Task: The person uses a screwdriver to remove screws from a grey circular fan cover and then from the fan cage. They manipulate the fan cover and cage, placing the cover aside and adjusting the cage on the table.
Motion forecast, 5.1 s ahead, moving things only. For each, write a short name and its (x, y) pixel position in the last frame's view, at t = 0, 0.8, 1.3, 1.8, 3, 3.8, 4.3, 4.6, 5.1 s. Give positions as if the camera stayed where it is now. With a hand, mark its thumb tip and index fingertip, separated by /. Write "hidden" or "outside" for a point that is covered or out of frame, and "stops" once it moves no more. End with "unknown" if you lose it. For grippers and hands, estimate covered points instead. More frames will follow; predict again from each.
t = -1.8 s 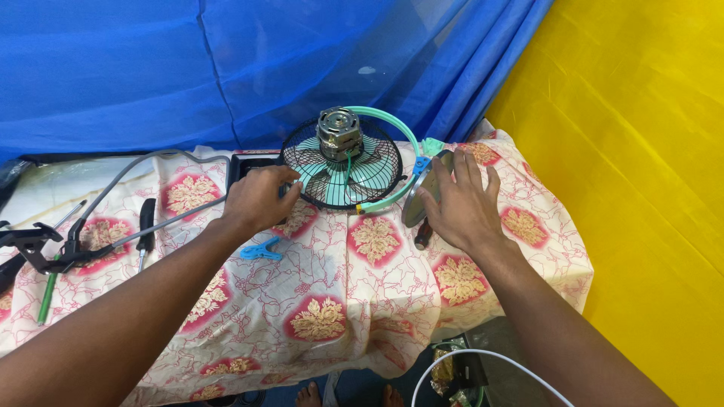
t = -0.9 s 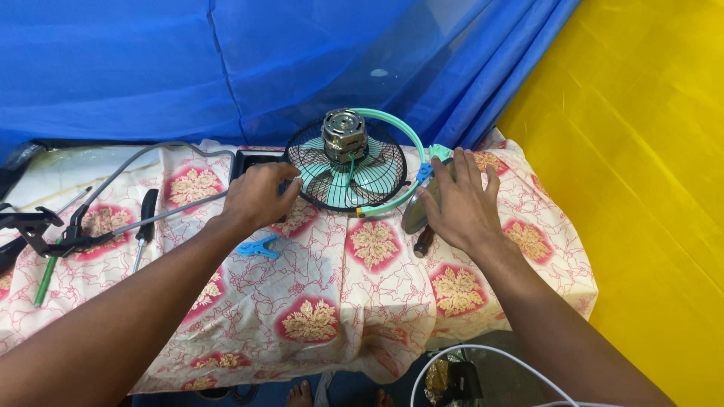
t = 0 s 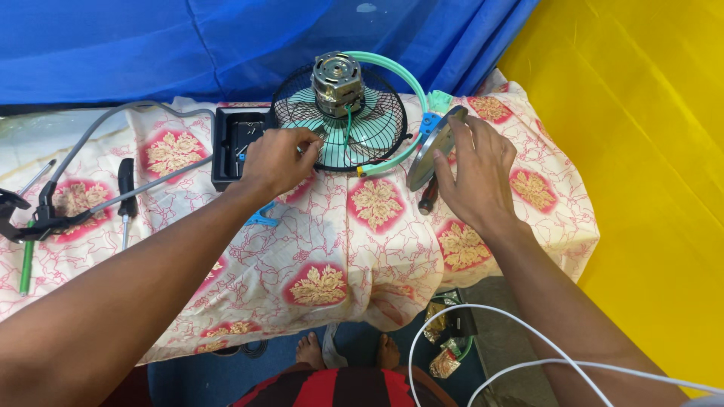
grey circular fan cover: (432, 150) (464, 118) (442, 177) (450, 158) (448, 148) (439, 149) (436, 127) (433, 145) (430, 151)
screwdriver with red and black handle: (430, 194) (430, 194) (430, 194) (430, 194) (443, 190) (513, 126) (496, 128) (511, 144) (513, 161)
black fan cage with motor and mint-green blades: (339, 115) (352, 111) (371, 112) (377, 107) (367, 108) (369, 99) (368, 102) stops
left hand: (316, 147)/(319, 143) (297, 145)/(293, 145) (212, 163)/(202, 175) (234, 151)/(226, 156) (341, 81)/(341, 102) (448, 136)/(446, 119) (440, 101)/(442, 104) (434, 123)/(441, 110) (455, 133)/(452, 125)
right hand: (436, 157)/(453, 119) (408, 144)/(419, 122) (426, 123)/(429, 121) (465, 119)/(471, 92) (447, 179)/(472, 173) (490, 118)/(491, 128) (491, 138)/(490, 116) (510, 156)/(503, 137) (511, 172)/(499, 157)

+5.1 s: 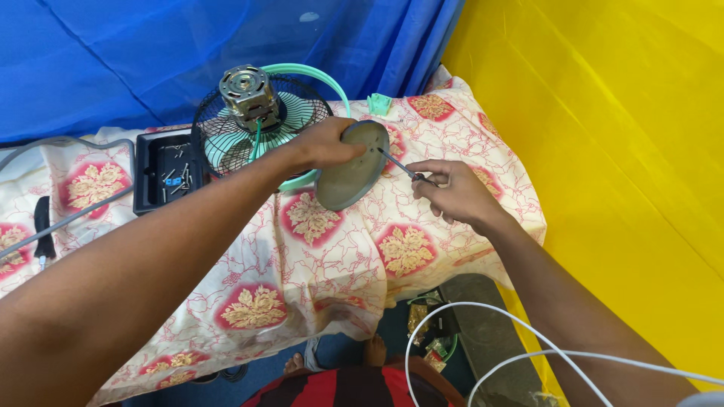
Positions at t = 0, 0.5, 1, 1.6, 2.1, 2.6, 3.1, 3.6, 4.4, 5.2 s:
right hand: (415, 188)/(406, 172) (419, 182)/(408, 168) (419, 170)/(407, 166) (421, 172)/(407, 167) (419, 175)/(411, 156) (420, 175)/(428, 168) (423, 170)/(434, 180) (421, 166)/(429, 181) (426, 171)/(435, 183) (417, 171)/(425, 179)

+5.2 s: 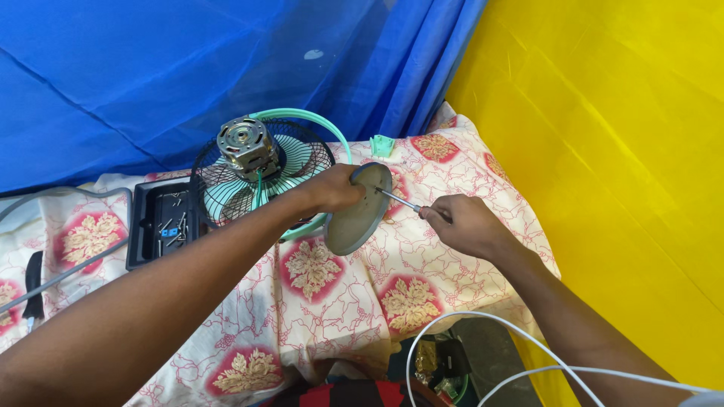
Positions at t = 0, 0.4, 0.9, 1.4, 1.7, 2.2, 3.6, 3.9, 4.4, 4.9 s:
screwdriver with red and black handle: (420, 209) (419, 206) (420, 209) (420, 209) (420, 208) (422, 210) (419, 216) (422, 212) (409, 190) (401, 188)
left hand: (361, 191)/(370, 184) (365, 185)/(368, 180) (365, 187)/(360, 172) (366, 187)/(363, 178) (367, 186)/(362, 177) (368, 185)/(365, 176) (367, 182)/(357, 175) (366, 182)/(361, 173) (371, 181)/(364, 172) (372, 182)/(367, 174)
right hand: (421, 214)/(429, 219) (422, 221)/(432, 209) (423, 222)/(432, 213) (426, 215)/(434, 218) (420, 219)/(438, 206) (422, 223)/(436, 209) (413, 219)/(424, 223) (424, 224)/(433, 208) (390, 178)/(383, 195) (380, 183)/(379, 188)

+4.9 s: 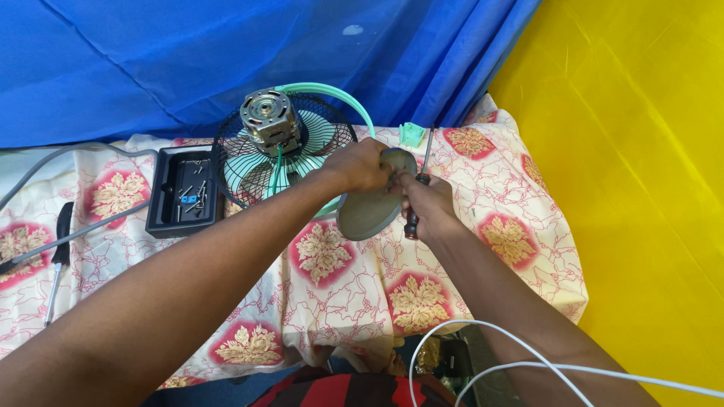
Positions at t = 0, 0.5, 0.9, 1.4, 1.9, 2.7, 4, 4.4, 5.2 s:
grey circular fan cover: (373, 198) (373, 201) (372, 200) (372, 200) (371, 199) (374, 197) (360, 217) (362, 201) (372, 189)
screwdriver with red and black handle: (422, 181) (424, 185) (424, 190) (424, 186) (423, 185) (435, 189) (375, 146) (405, 153) (440, 204)
black fan cage with motor and mint-green blades: (284, 150) (284, 152) (284, 151) (283, 150) (281, 151) (283, 149) (271, 157) (271, 157) (274, 149)
left hand: (391, 172)/(387, 162) (391, 175)/(388, 162) (389, 175)/(390, 164) (390, 174)/(387, 166) (389, 175)/(387, 164) (387, 174)/(384, 162) (186, 153)/(182, 150) (174, 143)/(171, 137) (381, 159)/(381, 162)
right hand: (400, 173)/(398, 179) (397, 180)/(398, 179) (402, 174)/(404, 181) (398, 178)/(400, 185) (398, 181)/(397, 179) (408, 192)/(408, 187) (353, 147)/(358, 152) (380, 154)/(383, 163) (438, 215)/(439, 199)

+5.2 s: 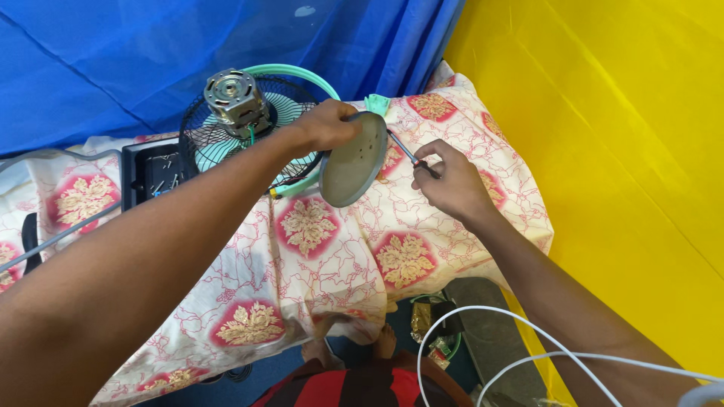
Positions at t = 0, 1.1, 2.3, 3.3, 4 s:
screwdriver with red and black handle: (417, 163) (418, 172) (410, 178) (414, 169) (415, 171)
right hand: (417, 172)/(417, 159) (418, 164)/(411, 173) (399, 182)/(422, 197) (414, 180)/(422, 173) (413, 180)/(428, 176)

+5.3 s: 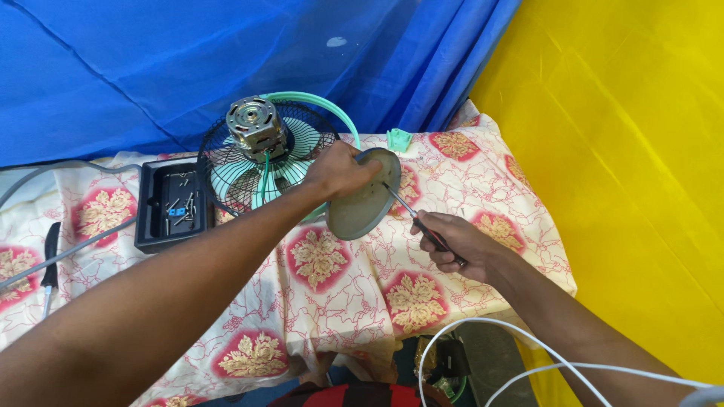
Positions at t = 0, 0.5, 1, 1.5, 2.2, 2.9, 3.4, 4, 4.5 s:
right hand: (422, 215)/(417, 233) (420, 208)/(422, 229) (416, 221)/(434, 222) (414, 223)/(432, 220) (417, 222)/(433, 222) (421, 222)/(436, 210) (421, 219)/(435, 226) (421, 214)/(436, 229) (417, 227)/(444, 214)

